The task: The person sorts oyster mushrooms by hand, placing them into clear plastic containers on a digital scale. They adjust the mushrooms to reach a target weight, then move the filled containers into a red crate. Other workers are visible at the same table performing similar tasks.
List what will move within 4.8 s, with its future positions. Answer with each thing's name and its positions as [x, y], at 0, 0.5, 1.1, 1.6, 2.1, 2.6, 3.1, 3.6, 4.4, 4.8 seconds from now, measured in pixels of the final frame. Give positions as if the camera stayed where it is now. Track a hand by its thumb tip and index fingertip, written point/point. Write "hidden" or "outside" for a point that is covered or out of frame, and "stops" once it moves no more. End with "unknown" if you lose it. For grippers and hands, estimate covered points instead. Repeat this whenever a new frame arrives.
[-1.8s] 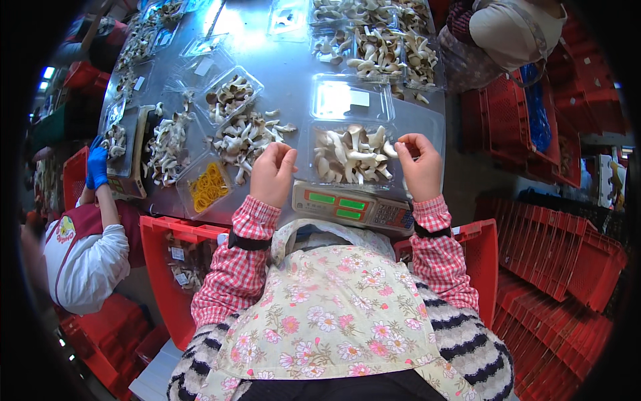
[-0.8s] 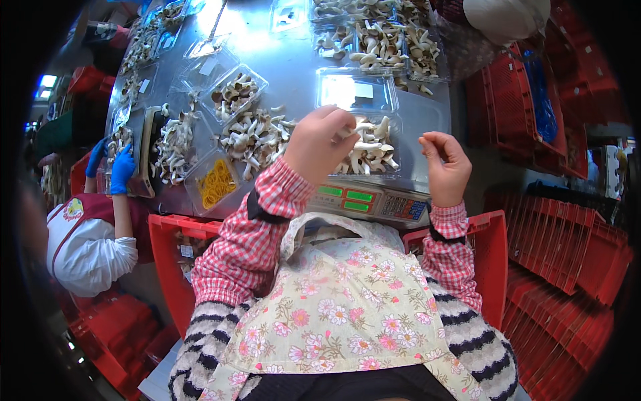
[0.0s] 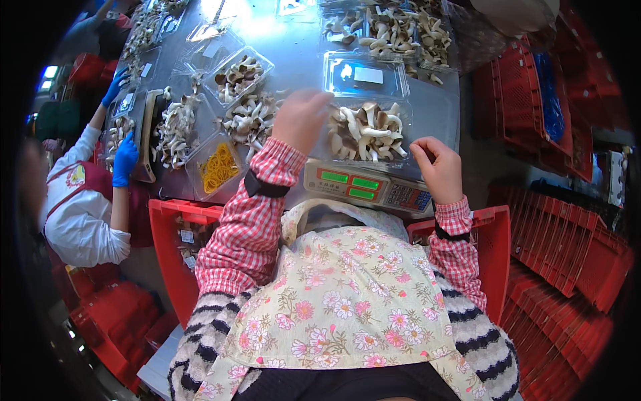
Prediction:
brown-capped oyster mushroom: hidden hidden hidden hidden hidden hidden hidden [333, 37] [336, 38] [318, 38]
small white oyster mushroom: hidden hidden hidden hidden hidden hidden hidden hidden [346, 32] [360, 22]
left hand: [324, 112]/[328, 97] [341, 125]/[340, 127] [309, 118]/[307, 109] [328, 116]/[331, 105] [331, 115]/[328, 110] [329, 77]/[324, 77] [336, 32]/[324, 28] [331, 41]/[322, 35] [332, 41]/[334, 33] [312, 43]/[314, 34]
right hand: [415, 148]/[418, 148] [388, 147]/[390, 145] [384, 141]/[391, 136] [379, 115]/[384, 115] [390, 136]/[393, 132] [420, 99]/[422, 100] [386, 32]/[389, 32] [353, 24]/[354, 26] [354, 32]/[353, 33] [367, 28]/[366, 21]

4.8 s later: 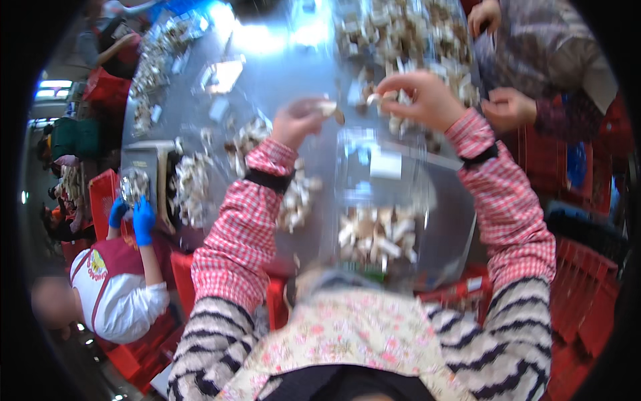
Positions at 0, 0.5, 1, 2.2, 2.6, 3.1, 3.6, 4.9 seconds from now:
brown-capped oyster mushroom: [332, 109] [371, 231] [367, 221] hidden hidden hidden hidden hidden
small white oyster mushroom: [379, 97] [397, 225] [405, 219] hidden hidden hidden hidden hidden
left hand: [325, 117]/[327, 104] [361, 233]/[370, 221] [356, 238]/[358, 230] [346, 223]/[353, 216] [344, 228]/[356, 221] [306, 232]/[313, 225] [316, 228]/[322, 219] [326, 228]/[328, 223]
right hand: [387, 106]/[386, 95] [406, 231]/[409, 219] [412, 230]/[420, 211] [445, 233]/[456, 215] [437, 161]/[437, 155] [399, 91]/[409, 86] [428, 108]/[425, 110] [433, 237]/[437, 230]

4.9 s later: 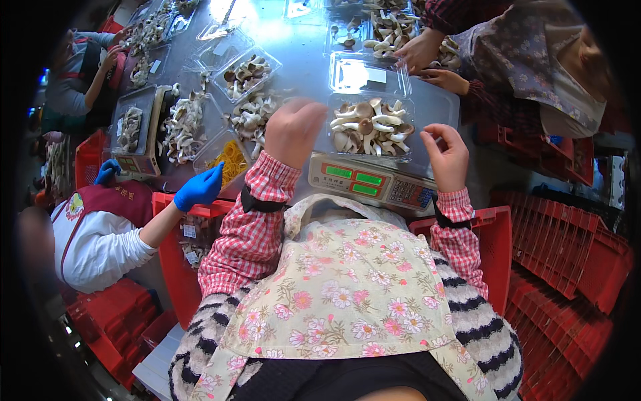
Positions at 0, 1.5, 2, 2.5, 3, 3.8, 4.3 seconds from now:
clear plastic clamshell container: [372, 107] [372, 107] [372, 107] [372, 107] [372, 107] [372, 107] [371, 131]
left hand: [322, 115]/[324, 107] [315, 129]/[319, 122] [320, 135]/[323, 128] [328, 132]/[330, 126] [327, 133]/[330, 127] [319, 68]/[325, 76] [339, 144]/[328, 122]
right hand: [423, 135]/[426, 129] [396, 126]/[402, 122] [400, 123]/[401, 120] [390, 132]/[392, 125] [407, 105]/[409, 113] [418, 132]/[418, 136] [419, 150]/[415, 142]

